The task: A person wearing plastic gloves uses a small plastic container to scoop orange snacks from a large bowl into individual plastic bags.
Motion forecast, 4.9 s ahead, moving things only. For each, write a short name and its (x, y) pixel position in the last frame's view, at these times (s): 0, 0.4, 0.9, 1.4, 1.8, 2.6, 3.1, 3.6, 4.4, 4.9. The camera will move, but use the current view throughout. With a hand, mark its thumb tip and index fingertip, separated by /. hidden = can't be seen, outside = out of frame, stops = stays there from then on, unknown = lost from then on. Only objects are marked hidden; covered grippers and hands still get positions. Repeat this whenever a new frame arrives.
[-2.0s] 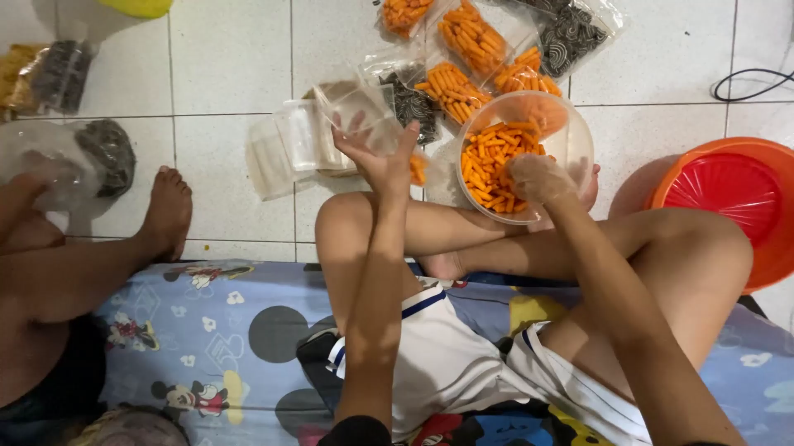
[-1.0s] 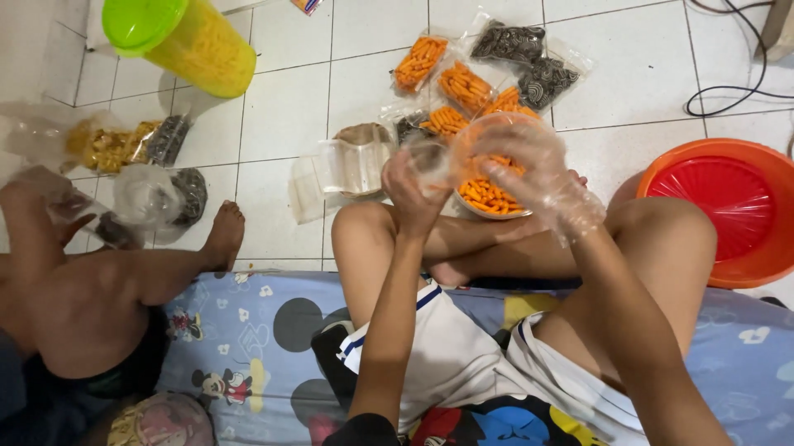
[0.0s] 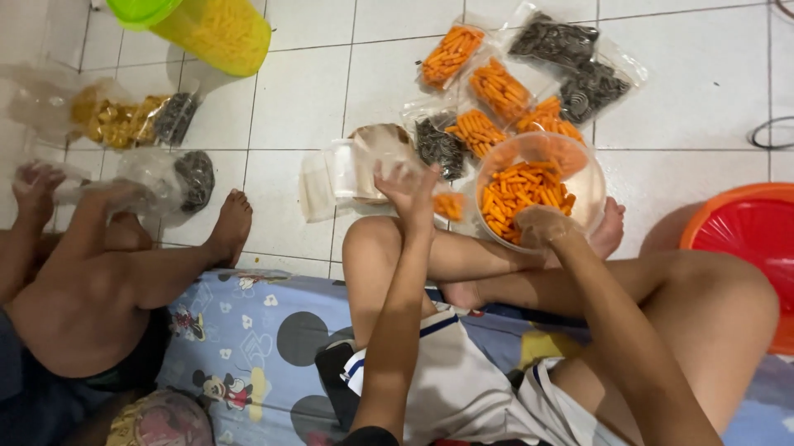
clear plastic snack bag: (409, 176) (407, 161) (408, 159) (424, 165) (488, 180) (427, 159) (408, 152) (405, 167) (489, 209) (428, 172)
left hand: (442, 162)/(378, 161) (440, 154)/(374, 152) (452, 157)/(377, 148) (462, 174)/(388, 158) (502, 213)/(454, 163) (464, 173)/(385, 149) (451, 160)/(375, 140) (445, 161)/(372, 155) (504, 238)/(463, 191) (470, 185)/(391, 165)
right hand: (522, 238)/(518, 232) (526, 236)/(518, 235) (522, 219)/(521, 225) (550, 166)/(552, 154) (538, 194)/(533, 183) (535, 211)/(530, 200) (538, 214)/(535, 202) (541, 200)/(538, 187) (516, 230)/(508, 220) (557, 178)/(556, 167)

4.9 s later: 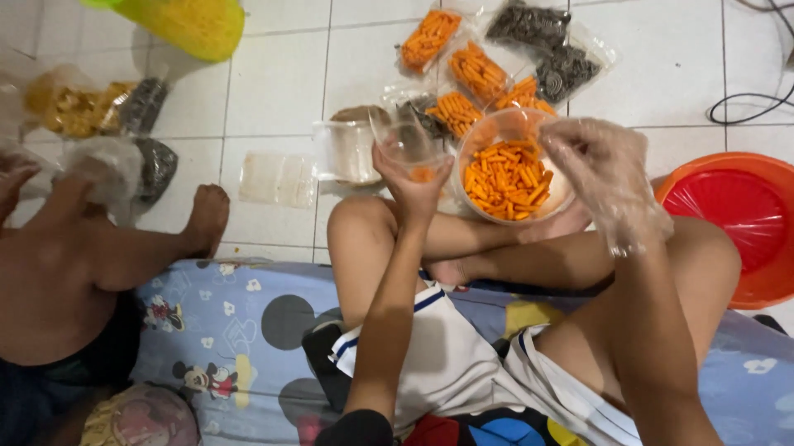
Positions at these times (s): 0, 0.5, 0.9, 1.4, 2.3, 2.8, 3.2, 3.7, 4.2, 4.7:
clear plastic snack bag: (412, 149) (421, 134) (428, 128) (412, 124) (413, 157) (410, 144) (421, 133) (425, 123) (433, 120) (477, 153)
left hand: (454, 161)/(375, 142) (458, 153)/(384, 127) (464, 145)/(394, 115) (448, 144)/(378, 122) (447, 169)/(371, 149) (451, 162)/(374, 136) (453, 156)/(383, 122) (458, 147)/(388, 115) (462, 150)/(393, 117) (492, 169)/(449, 130)
right hand: (538, 146)/(537, 136) (515, 191)/(519, 188) (514, 198)/(519, 194) (524, 196)/(524, 191) (554, 143)/(551, 131) (517, 202)/(520, 204) (529, 208)/(532, 211) (512, 203)/(524, 203) (511, 191)/(526, 197) (523, 143)/(522, 138)

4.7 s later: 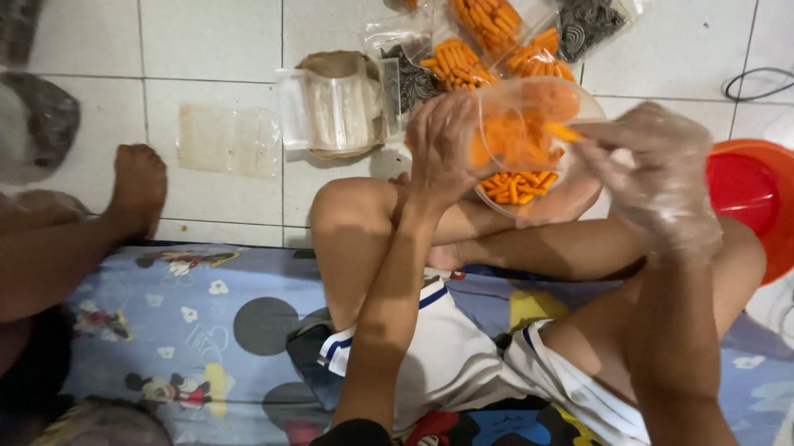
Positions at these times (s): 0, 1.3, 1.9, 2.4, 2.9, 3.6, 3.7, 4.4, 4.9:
clear plastic snack bag: (496, 134) (410, 119) (482, 136) (423, 131) (372, 110) (462, 115) (491, 123) (505, 161) (479, 130)
pinch of orange snack sticks: hidden hidden hidden hidden hidden (563, 142) (600, 132) (527, 180) hidden
left hand: (509, 152)/(467, 105) (461, 128)/(362, 102) (501, 172)/(441, 120) (463, 151)/(373, 117) (427, 113)/(328, 112) (486, 139)/(424, 97) (497, 144)/(442, 102) (515, 202)/(466, 139) (494, 155)/(431, 112)
right hand: (572, 138)/(571, 131) (501, 160)/(505, 160) (513, 143)/(523, 116) (524, 188)/(522, 170) (498, 183)/(503, 174) (544, 164)/(543, 153) (575, 146)/(580, 128) (566, 191)/(561, 187) (582, 138)/(587, 116)

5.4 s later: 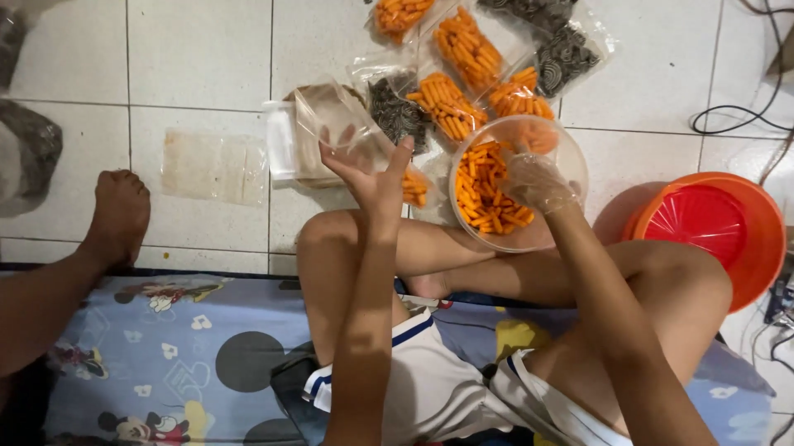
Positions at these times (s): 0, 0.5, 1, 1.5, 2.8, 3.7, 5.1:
clear plastic snack bag: (360, 142) (352, 134) (359, 145) (473, 184) (344, 154) (334, 156) (446, 161)
left hand: (417, 142)/(323, 129) (398, 125)/(312, 122) (418, 144)/(317, 137) (476, 206)/(417, 167) (395, 147)/(300, 145) (374, 139)/(283, 152) (472, 177)/(410, 138)
right hand: (501, 187)/(505, 149) (499, 176)/(509, 152) (507, 179)/(502, 171) (578, 187)/(601, 171) (496, 215)/(501, 214) (489, 212)/(488, 207) (534, 188)/(538, 174)

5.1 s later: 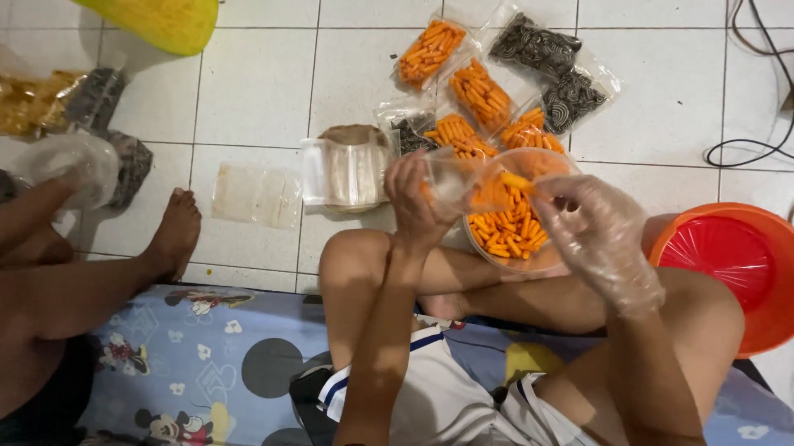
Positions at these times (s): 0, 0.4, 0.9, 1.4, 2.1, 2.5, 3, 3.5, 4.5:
clear plastic snack bag: (454, 181) (429, 198) (375, 188) (423, 206) (490, 208) (428, 181) (406, 163) (476, 184) (407, 196)
left hand: (480, 197)/(421, 160) (451, 194)/(394, 169) (429, 192)/(334, 178) (463, 222)/(384, 189) (503, 233)/(451, 191) (468, 199)/(390, 169) (454, 181)/(369, 152) (492, 205)/(437, 164) (459, 201)/(369, 180)
right hand: (529, 201)/(532, 188) (548, 182)/(546, 180) (501, 212)/(497, 194) (496, 187)/(498, 180) (511, 231)/(508, 219) (537, 181)/(536, 169) (514, 227)/(518, 226) (527, 208)/(522, 194) (529, 233)/(526, 215)

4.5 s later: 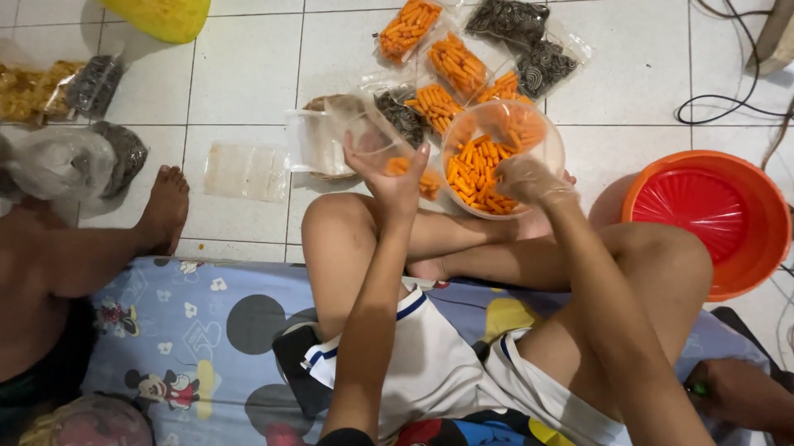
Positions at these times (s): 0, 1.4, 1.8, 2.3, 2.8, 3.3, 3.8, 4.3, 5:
clear plastic snack bag: (382, 146) (465, 146) (405, 144) (384, 123) (423, 122) (448, 133) (412, 147) (361, 134) (394, 106)
left hand: (432, 151)/(345, 131) (471, 172)/(433, 126) (453, 153)/(383, 118) (428, 141)/(350, 108) (452, 154)/(386, 108) (463, 159)/(410, 117) (445, 156)/(376, 130) (404, 135)/(323, 130) (430, 133)/(360, 98)
right hand: (506, 190)/(503, 176) (524, 144)/(516, 130) (526, 131)/(526, 123) (470, 204)/(483, 191) (475, 193)/(476, 183) (484, 126)/(494, 115) (502, 111)/(502, 103) (466, 178)/(471, 167) (455, 166)/(462, 163)

